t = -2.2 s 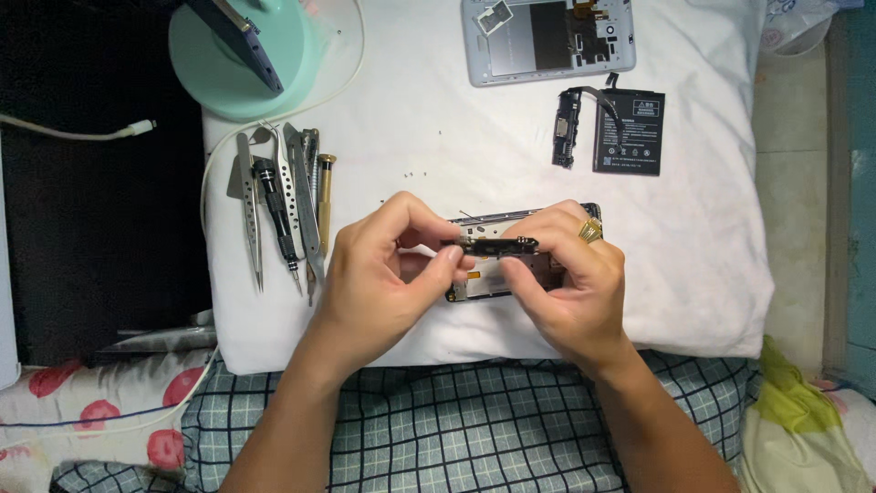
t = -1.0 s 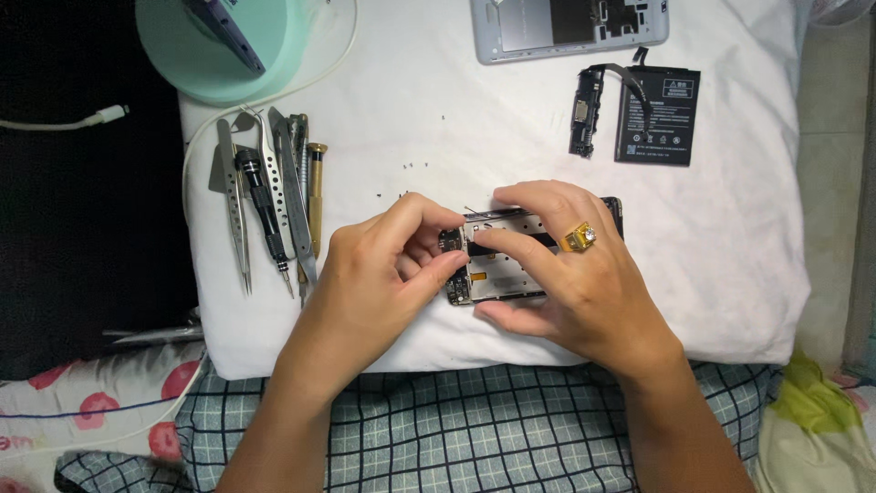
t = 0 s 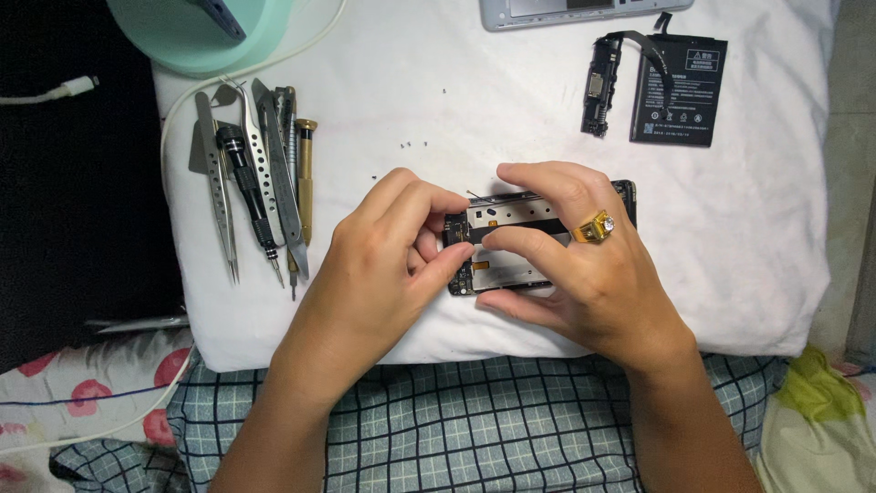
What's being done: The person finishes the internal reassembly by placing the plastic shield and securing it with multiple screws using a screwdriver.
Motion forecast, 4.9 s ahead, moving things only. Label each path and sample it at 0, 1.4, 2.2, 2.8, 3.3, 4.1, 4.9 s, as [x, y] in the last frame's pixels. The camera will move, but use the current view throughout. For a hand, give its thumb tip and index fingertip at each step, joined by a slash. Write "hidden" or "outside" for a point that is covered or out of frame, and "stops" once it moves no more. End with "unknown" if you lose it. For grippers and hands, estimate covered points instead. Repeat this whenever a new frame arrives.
left hand: [464, 250]/[463, 219] [451, 284]/[453, 216] [422, 200]/[439, 182] [446, 203]/[456, 191] [446, 214]/[453, 203] [457, 197]/[449, 213] [464, 205]/[452, 213]
right hand: [471, 292]/[493, 239] [470, 286]/[469, 242] [473, 293]/[478, 233] [473, 269]/[489, 206] [477, 267]/[482, 205] [481, 267]/[521, 190] [477, 259]/[487, 203]

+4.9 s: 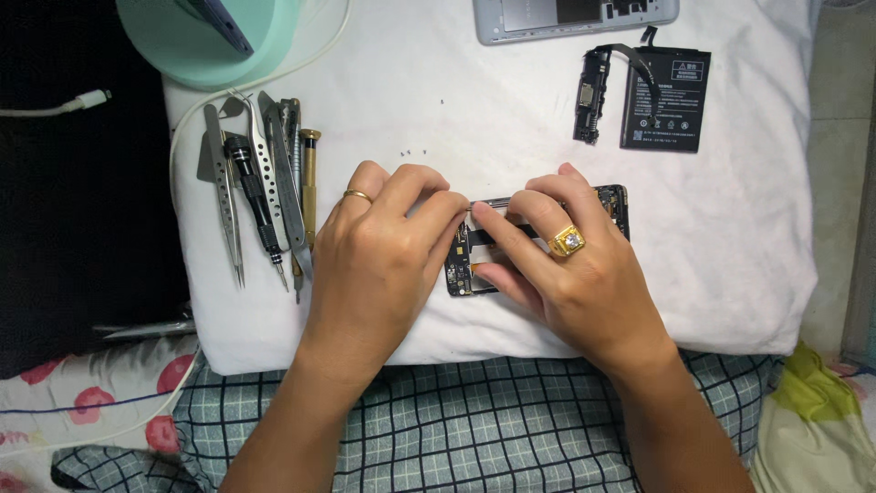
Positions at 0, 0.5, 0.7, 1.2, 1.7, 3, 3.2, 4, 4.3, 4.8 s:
opened smartphone chassis: [538, 241] [536, 240] [536, 239] [541, 241] [542, 239] [541, 241] [542, 241] [555, 253] stops
left hand: [461, 208]/[450, 215] [442, 216]/[449, 211] [440, 225]/[451, 209] [442, 231]/[451, 215] [451, 217]/[448, 213] [437, 222]/[436, 236] [454, 231]/[454, 223] [457, 239]/[474, 220] [462, 245]/[473, 229] [463, 238]/[471, 231]
right hand: [475, 259]/[483, 206] [472, 256]/[475, 206] [473, 255]/[475, 205] [473, 253]/[481, 206] [472, 254]/[480, 205] [470, 251]/[482, 205] [462, 274]/[482, 208] [469, 298]/[492, 229] [470, 297]/[496, 240] [470, 297]/[496, 244]

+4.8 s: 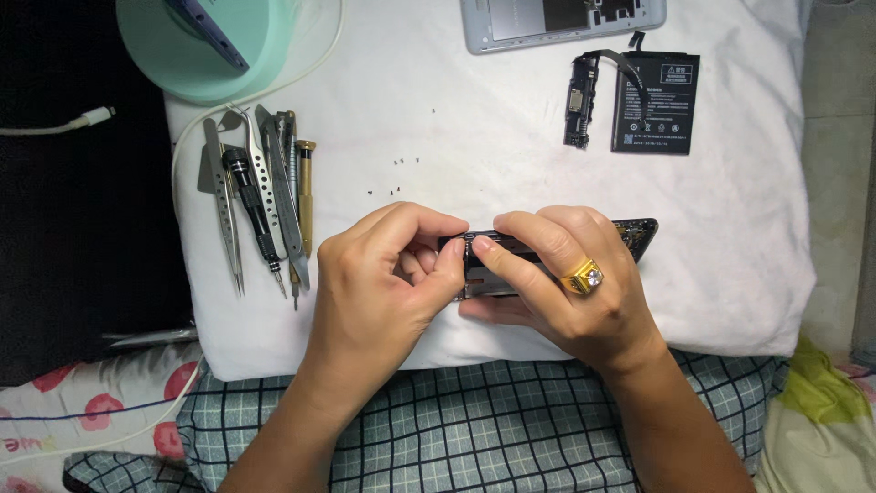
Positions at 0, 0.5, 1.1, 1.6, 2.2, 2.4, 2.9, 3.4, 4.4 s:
opened smartphone chassis: [545, 259] [546, 259] [545, 258] [544, 258] [546, 257] [553, 266] [564, 272] [565, 273] [549, 309]
left hand: [454, 244]/[461, 237] [455, 244]/[461, 243] [451, 247]/[460, 245] [466, 251]/[463, 244] [459, 248]/[464, 248] [468, 259]/[473, 259] [478, 264]/[487, 257] [476, 267]/[488, 256] [490, 304]/[504, 261]
right hand: [462, 302]/[486, 249] [463, 299]/[485, 249] [463, 299]/[487, 251] [465, 297]/[483, 253] [466, 301]/[487, 251] [504, 275]/[507, 220] [511, 253]/[514, 254] [511, 256]/[515, 252] [516, 260]/[506, 267]

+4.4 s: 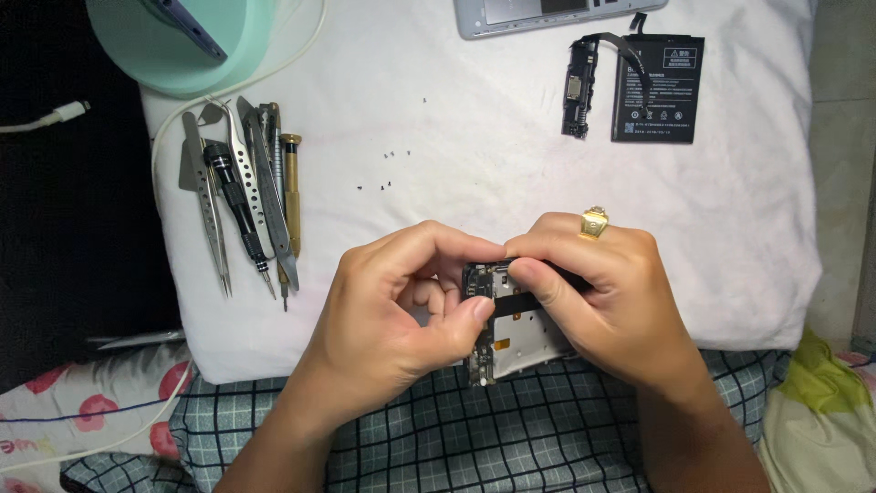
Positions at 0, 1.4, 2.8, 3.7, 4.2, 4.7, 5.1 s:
opened smartphone chassis: [547, 310] [554, 297] [572, 230] [558, 252] [536, 253] [585, 219] [646, 190]
small black circuit board: [479, 325] [460, 305] [526, 330] [522, 347] [501, 350] [548, 317] [605, 295]
left hand: [486, 305]/[500, 260] [466, 277]/[479, 267] [475, 298]/[481, 301] [466, 295]/[464, 304] [470, 273]/[480, 249] [300, 195]/[328, 185] [473, 253]/[465, 173]
right hand: [513, 259]/[502, 266] [507, 265]/[503, 257] [573, 194]/[641, 111] [541, 229]/[610, 125] [539, 223]/[596, 130] [593, 192]/[673, 86] [671, 168]/[751, 63]

